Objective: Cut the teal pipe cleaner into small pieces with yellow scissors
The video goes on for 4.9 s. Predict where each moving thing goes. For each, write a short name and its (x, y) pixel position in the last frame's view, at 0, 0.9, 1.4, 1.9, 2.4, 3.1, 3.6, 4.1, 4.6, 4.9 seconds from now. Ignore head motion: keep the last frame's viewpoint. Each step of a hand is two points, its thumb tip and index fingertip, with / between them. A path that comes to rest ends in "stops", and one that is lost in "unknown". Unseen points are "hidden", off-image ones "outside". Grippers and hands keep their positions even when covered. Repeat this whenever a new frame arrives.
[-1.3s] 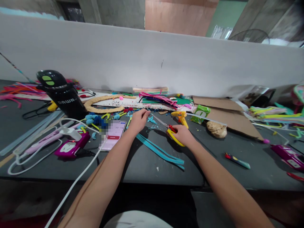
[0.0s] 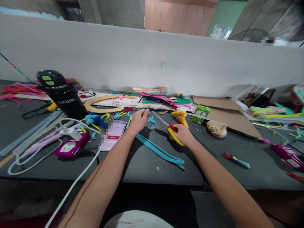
small teal pipe cleaner piece: hidden hidden hidden hidden hidden (137, 121) (140, 120) (143, 120) (146, 119) (146, 116)
left hand: (149, 110)/(148, 118) (147, 110)/(145, 119) (147, 111)/(144, 120) (148, 111)/(144, 120) (145, 109)/(142, 118) (136, 114)/(133, 119) (145, 118)/(144, 118) (146, 119)/(147, 118) (145, 117)/(145, 118) (144, 114)/(144, 116)

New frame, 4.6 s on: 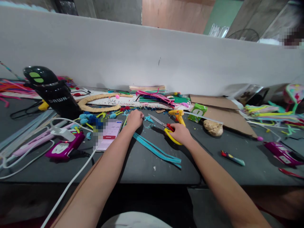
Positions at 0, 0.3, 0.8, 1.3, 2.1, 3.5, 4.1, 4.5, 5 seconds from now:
small teal pipe cleaner piece: (143, 118) (143, 115) (142, 111) (145, 111) (146, 112) (148, 113) (149, 113) (149, 112) (146, 111)
left hand: (142, 116)/(142, 117) (141, 113)/(141, 115) (145, 109)/(143, 115) (147, 112)/(145, 110) (149, 111)/(147, 116) (151, 115)/(150, 117) (152, 117)/(150, 114) (152, 112)/(150, 116) (148, 112)/(147, 115)

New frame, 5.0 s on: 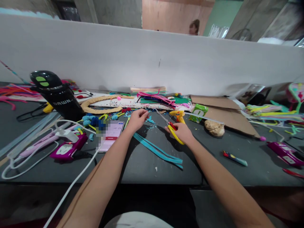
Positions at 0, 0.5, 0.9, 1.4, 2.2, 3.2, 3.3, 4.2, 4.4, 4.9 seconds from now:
left hand: (150, 113)/(148, 116) (145, 114)/(147, 116) (145, 115)/(148, 116) (145, 114)/(148, 116) (145, 114)/(148, 115) (144, 115)/(148, 116) (144, 115)/(148, 116) (142, 118)/(146, 118) (144, 117)/(146, 119) (147, 114)/(145, 119)

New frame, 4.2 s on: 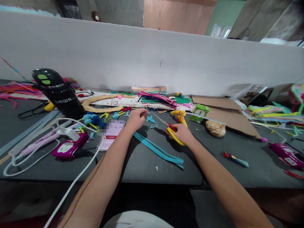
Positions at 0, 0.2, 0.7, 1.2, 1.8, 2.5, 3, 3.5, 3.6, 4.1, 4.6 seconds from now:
left hand: (142, 117)/(147, 118) (145, 116)/(146, 118) (147, 113)/(146, 119) stops

